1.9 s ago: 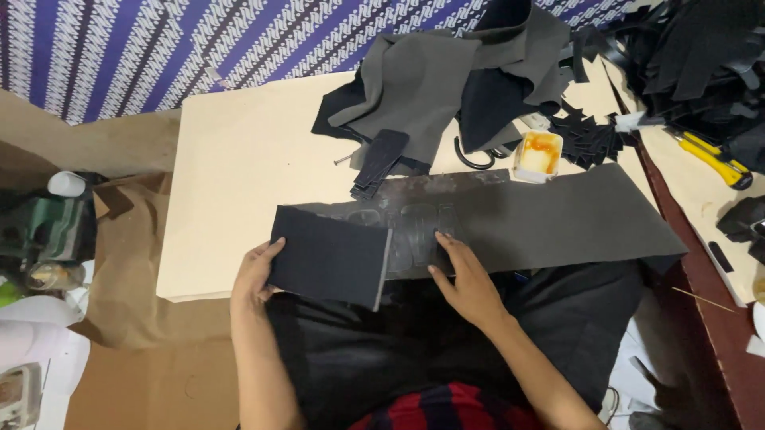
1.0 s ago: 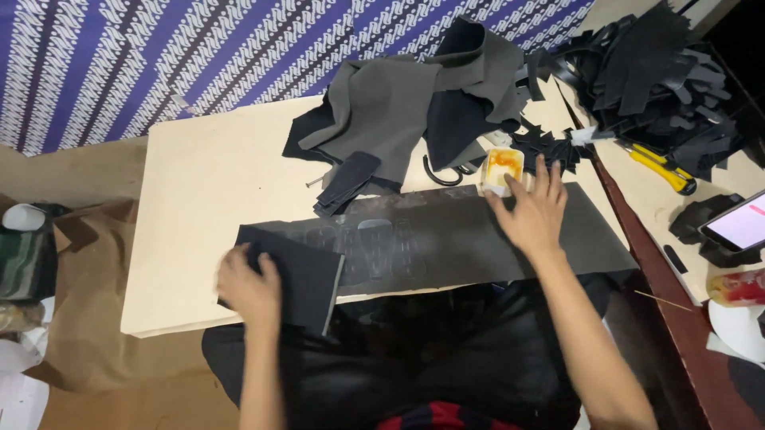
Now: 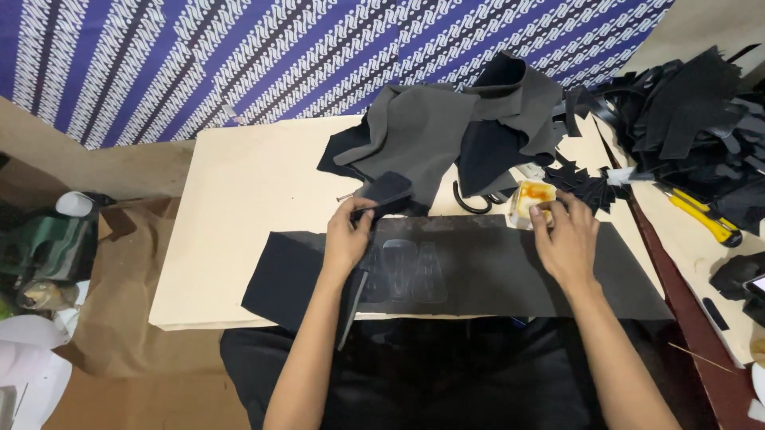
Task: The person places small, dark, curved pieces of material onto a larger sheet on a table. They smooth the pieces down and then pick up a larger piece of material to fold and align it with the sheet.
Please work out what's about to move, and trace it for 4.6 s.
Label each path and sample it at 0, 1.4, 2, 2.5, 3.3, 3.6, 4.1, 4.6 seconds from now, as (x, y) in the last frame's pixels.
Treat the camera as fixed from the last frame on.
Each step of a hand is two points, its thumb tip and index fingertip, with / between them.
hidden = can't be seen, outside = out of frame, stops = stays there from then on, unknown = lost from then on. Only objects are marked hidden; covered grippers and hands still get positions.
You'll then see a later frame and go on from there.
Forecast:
small dark curved piece: (382, 193) (424, 383) (424, 391) (454, 336) (463, 334) (455, 352) (454, 360) (447, 341)
left hand: (372, 213)/(374, 207) (448, 358)/(448, 346) (468, 372)/(472, 364) (436, 301)/(437, 298) (447, 325)/(453, 326) (447, 329)/(450, 345) (442, 321)/(445, 338) (451, 335)/(458, 347)
right hand: (536, 210)/(542, 213) (481, 346)/(456, 332) (488, 347)/(457, 344) (482, 349)/(504, 277) (469, 333)/(469, 297) (471, 337)/(463, 303) (468, 341)/(454, 318) (466, 353)/(465, 316)

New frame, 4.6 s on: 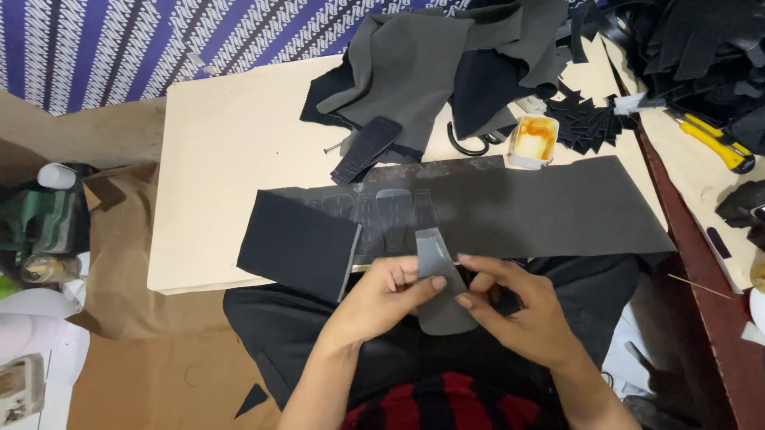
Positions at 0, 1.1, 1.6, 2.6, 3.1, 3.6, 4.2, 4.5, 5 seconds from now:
small dark curved piece: (441, 287) (423, 252) (410, 248) (431, 259) (431, 258) (442, 279) (437, 281) (435, 268) (432, 261)
left hand: (445, 280)/(452, 292) (422, 250)/(425, 237) (406, 242)/(408, 233) (447, 268)/(446, 247) (447, 259)/(450, 244) (462, 286)/(470, 269) (449, 267)/(456, 252) (440, 253)/(446, 237) (433, 244)/(435, 229)
right hand: (462, 297)/(460, 260) (463, 297)/(464, 257) (469, 324)/(467, 285) (518, 171)/(547, 139) (528, 138)/(539, 144) (501, 247)/(465, 240) (505, 260)/(461, 263) (492, 266)/(456, 244) (477, 263)/(450, 236)

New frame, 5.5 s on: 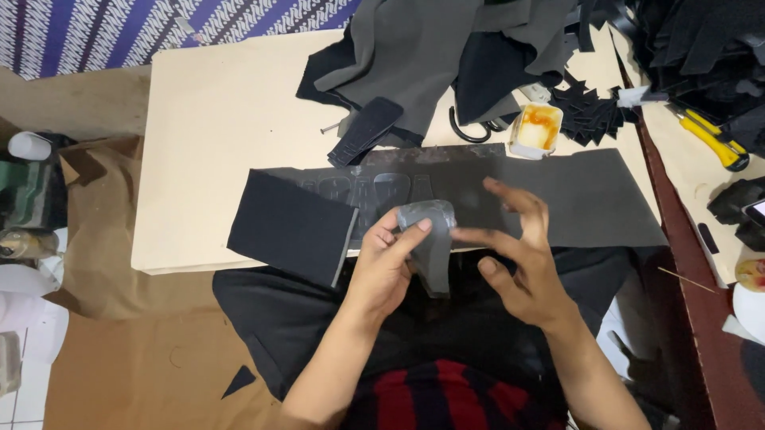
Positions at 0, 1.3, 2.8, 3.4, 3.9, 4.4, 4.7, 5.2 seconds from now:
small dark curved piece: (430, 242) (432, 230) (421, 224) (448, 247) (479, 296) (457, 197) (452, 198) (450, 197)
left hand: (429, 222)/(428, 210) (455, 243)/(451, 229) (431, 231)/(436, 218) (453, 267)/(463, 250) (477, 294)/(491, 294) (421, 240)/(436, 224) (423, 242)/(433, 224) (440, 248)/(453, 219)
right hand: (479, 260)/(452, 234) (464, 258)/(474, 215) (497, 279)/(470, 275) (529, 250)/(576, 187) (483, 289)/(462, 211) (466, 189)/(477, 141) (458, 190)/(471, 144) (457, 188)/(468, 143)

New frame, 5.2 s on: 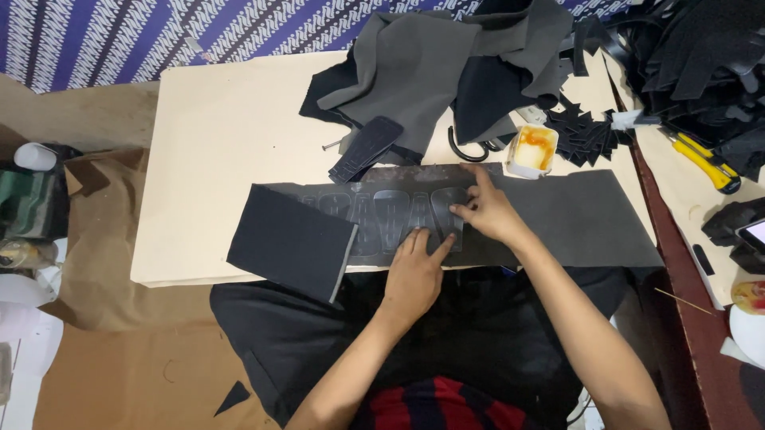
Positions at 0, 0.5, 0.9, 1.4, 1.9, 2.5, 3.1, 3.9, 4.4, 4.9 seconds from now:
long dark gray sheet: (436, 222) (436, 222) (436, 222) (436, 222) (436, 222) (436, 222) (436, 222) (432, 229) (417, 230) (402, 229)
small dark curved piece: (448, 216) (463, 209) (448, 218) (449, 220) (446, 229) stops
left hand: (437, 267)/(451, 238) (429, 267)/(434, 250) (428, 267)/(431, 249) (434, 270)/(449, 246) (443, 267)/(453, 248) (413, 265)/(433, 262) (367, 247)/(347, 225) (259, 228)/(256, 227) (217, 224)/(209, 221) (194, 223)/(177, 217)
right hand: (455, 208)/(466, 164) (465, 200)/(477, 162) (456, 210)/(466, 168) (455, 209)/(464, 163) (448, 181)/(449, 145) (402, 218)/(423, 163) (457, 219)/(490, 175) (608, 221)/(677, 187) (590, 221)/(650, 177) (589, 222)/(643, 186)

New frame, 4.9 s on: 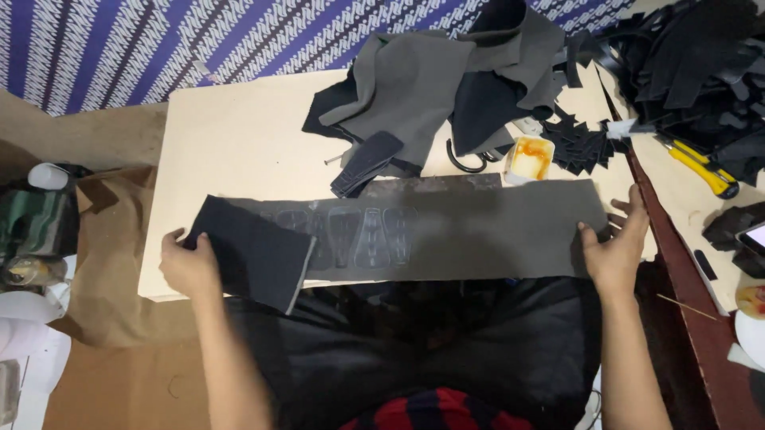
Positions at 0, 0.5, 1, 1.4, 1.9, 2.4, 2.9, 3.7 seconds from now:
long dark gray sheet: (400, 236) (402, 239) (375, 240) (390, 246) (381, 245) (385, 240) (372, 244) (372, 244)
left hand: (200, 238)/(183, 232) (298, 270)/(284, 256) outside (168, 237)/(146, 243) (328, 256)/(319, 229) (408, 278)/(398, 241) (450, 250)/(442, 219) (364, 174)/(354, 164)
right hand: (586, 225)/(635, 187) (578, 234)/(624, 207) (619, 224)/(664, 204) (596, 225)/(643, 202) (605, 227)/(642, 201) (632, 233)/(668, 200) (503, 194)/(522, 171) (525, 160)/(531, 163)

